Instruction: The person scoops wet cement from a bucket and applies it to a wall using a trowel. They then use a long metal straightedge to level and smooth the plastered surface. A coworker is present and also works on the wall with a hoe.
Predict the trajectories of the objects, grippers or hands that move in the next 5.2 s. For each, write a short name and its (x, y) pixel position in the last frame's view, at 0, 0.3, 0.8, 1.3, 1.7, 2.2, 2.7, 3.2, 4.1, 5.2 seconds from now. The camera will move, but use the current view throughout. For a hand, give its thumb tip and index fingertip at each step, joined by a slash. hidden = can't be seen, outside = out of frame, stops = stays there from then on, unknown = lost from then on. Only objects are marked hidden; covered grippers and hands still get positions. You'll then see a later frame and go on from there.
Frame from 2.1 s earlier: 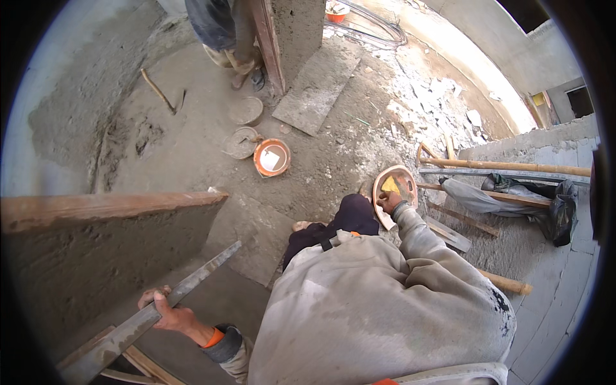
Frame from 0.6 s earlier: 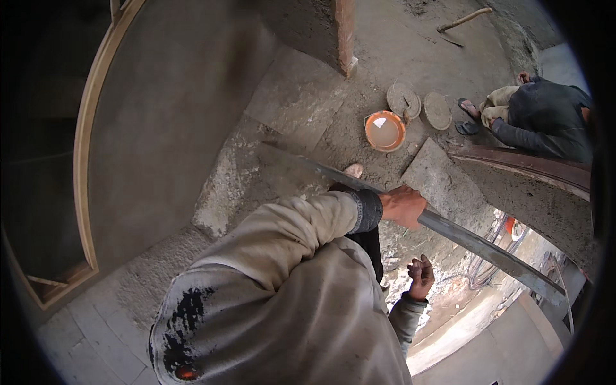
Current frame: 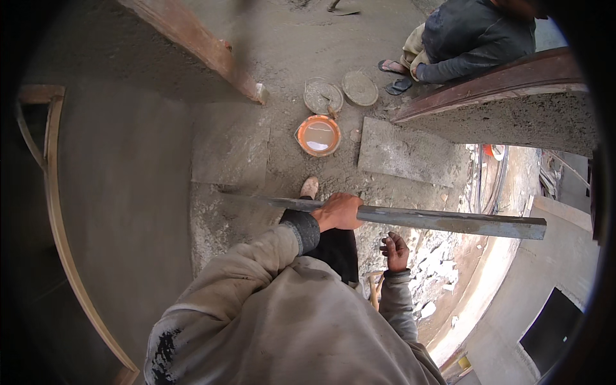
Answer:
long metal straightedge: (361, 213) (352, 182) (201, 124) (234, 135) (259, 130) (366, 161) (406, 204) (404, 205) (409, 201) (409, 201)
pointed trowel with wooden handle: (329, 104) (329, 104) (329, 104) (330, 102) (363, 124) (436, 238) (461, 260) (460, 227) (449, 210) (444, 207)
left hand: (360, 220)/(357, 212) (350, 190)/(345, 181) (225, 120)/(215, 126) (213, 112)/(206, 116) (257, 121)/(244, 121) (359, 184)/(356, 179) (406, 210)/(404, 202) (410, 209)/(411, 202) (415, 203)/(415, 197) (414, 203)/(415, 197)
right hand: (389, 238)/(389, 233) (380, 231)/(383, 227) (355, 161)/(358, 158) (329, 122)/(334, 119) (360, 155)/(356, 154) (411, 247)/(412, 244) (437, 272)/(436, 271) (442, 241)/(443, 240) (432, 217)/(435, 215) (431, 218)/(432, 217)

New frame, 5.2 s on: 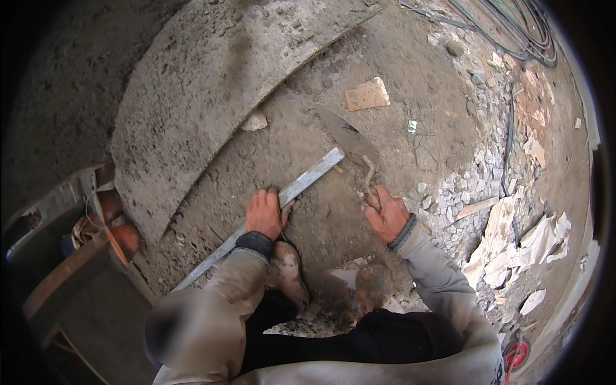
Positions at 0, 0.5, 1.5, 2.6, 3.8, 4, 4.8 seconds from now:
pointed trowel with wooden handle: (358, 151) (378, 143) (377, 145) (375, 142) (393, 127) (364, 149) (379, 135)

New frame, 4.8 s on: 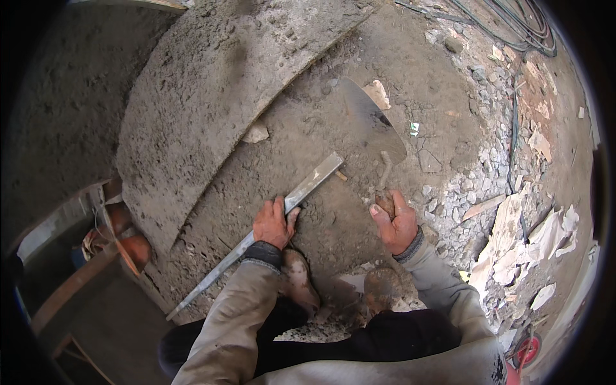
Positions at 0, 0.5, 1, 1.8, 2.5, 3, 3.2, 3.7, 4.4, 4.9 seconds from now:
long metal straightedge: (250, 240) (251, 240) (253, 240) (252, 241) (249, 236) (230, 255) (230, 264) (230, 260) (256, 240) (257, 237)
pointed trowel with wooden handle: (381, 141) (402, 139) (381, 137) (372, 149) (407, 132) (376, 127) (404, 123) (393, 146) (395, 130) (361, 157)
left hand: (295, 211)/(282, 196) (296, 211)/(282, 197) (296, 213)/(283, 199) (297, 212)/(284, 198) (301, 206)/(281, 200) (307, 200)/(289, 193) (308, 199)/(291, 193) (302, 197)/(291, 183) (299, 208)/(289, 191) (297, 210)/(289, 190)
right hand: (375, 211)/(381, 200) (375, 212)/(379, 207) (371, 208)/(378, 203) (376, 218)/(385, 204) (379, 210)/(386, 200) (381, 209)/(385, 186) (380, 207)/(383, 183) (386, 225)/(398, 186) (384, 219)/(389, 200) (379, 219)/(382, 203)

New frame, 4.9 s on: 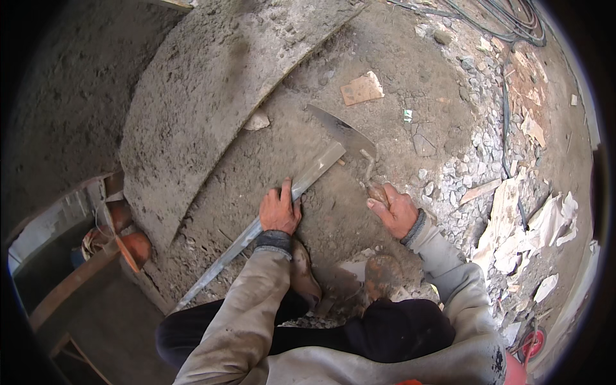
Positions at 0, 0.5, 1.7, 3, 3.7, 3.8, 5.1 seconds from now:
long metal straightedge: (257, 226) (255, 227) (255, 227) (251, 229) (251, 228) (251, 228) (244, 226)
pointed trowel with wooden handle: (356, 141) (393, 117) (388, 128) (347, 139) (383, 113) (398, 108) (363, 124)
left hand: (296, 199)/(288, 178) (295, 201)/(287, 181) (294, 201)/(285, 182) (296, 196)/(278, 184) (298, 197)/(278, 185) (298, 197)/(277, 185) (296, 189)/(271, 186)
right hand: (376, 199)/(378, 185) (382, 199)/(384, 193) (378, 200)/(380, 199) (375, 195)/(380, 185) (384, 187)/(385, 184) (388, 187)/(387, 183) (363, 191)/(369, 182)

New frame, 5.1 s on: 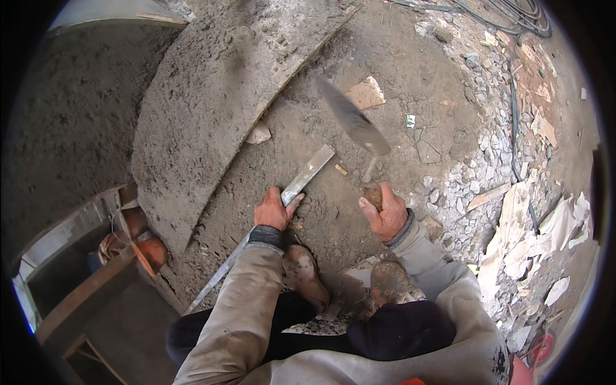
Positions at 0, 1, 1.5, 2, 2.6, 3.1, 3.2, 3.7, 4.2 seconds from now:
long metal straightedge: (252, 234) (249, 237) (249, 236) (247, 238) (253, 236) (253, 235) (253, 234) (251, 237) (281, 195)
pointed trowel with wooden handle: (364, 133) (353, 122) (343, 139) (334, 139) (365, 128) (344, 143) (363, 125) (357, 140) (349, 136)
right hand: (364, 201)/(372, 191) (368, 186)/(374, 182) (362, 196)/(368, 192) (363, 196)/(371, 192) (375, 199)/(380, 191) (366, 199)/(372, 193) (368, 195)/(376, 189) (367, 203)/(374, 198) (362, 198)/(371, 195)

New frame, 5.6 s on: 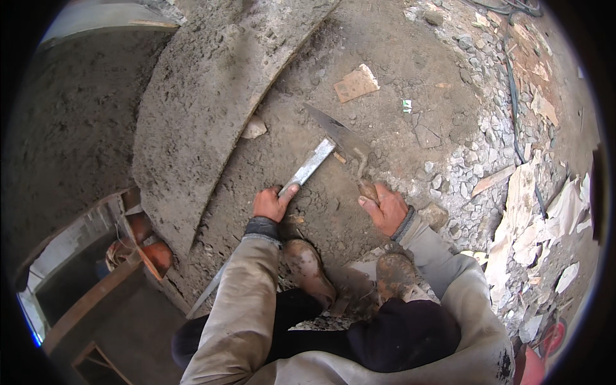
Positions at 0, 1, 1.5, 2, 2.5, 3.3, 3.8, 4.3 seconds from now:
long metal straightedge: (285, 193) (285, 190) (284, 186) (282, 189) (282, 191) (277, 203) (279, 190) (278, 187)
pointed trowel with wooden handle: (349, 141) (376, 121) (368, 108) (353, 127) (343, 133) (361, 125) (342, 129) (338, 135)
left hand: (296, 187)/(279, 199) (295, 182)/(278, 195) (296, 183)/(278, 196) (294, 181)/(276, 193) (295, 185)/(277, 198) (272, 183)/(259, 192) (288, 182)/(274, 189) (287, 180)/(272, 188)
right hand: (363, 201)/(373, 196) (365, 198)/(369, 194) (366, 190)/(370, 189) (363, 189)/(371, 186) (361, 188)/(368, 192) (370, 194)/(378, 186) (358, 192)/(367, 180) (359, 193)/(369, 185)

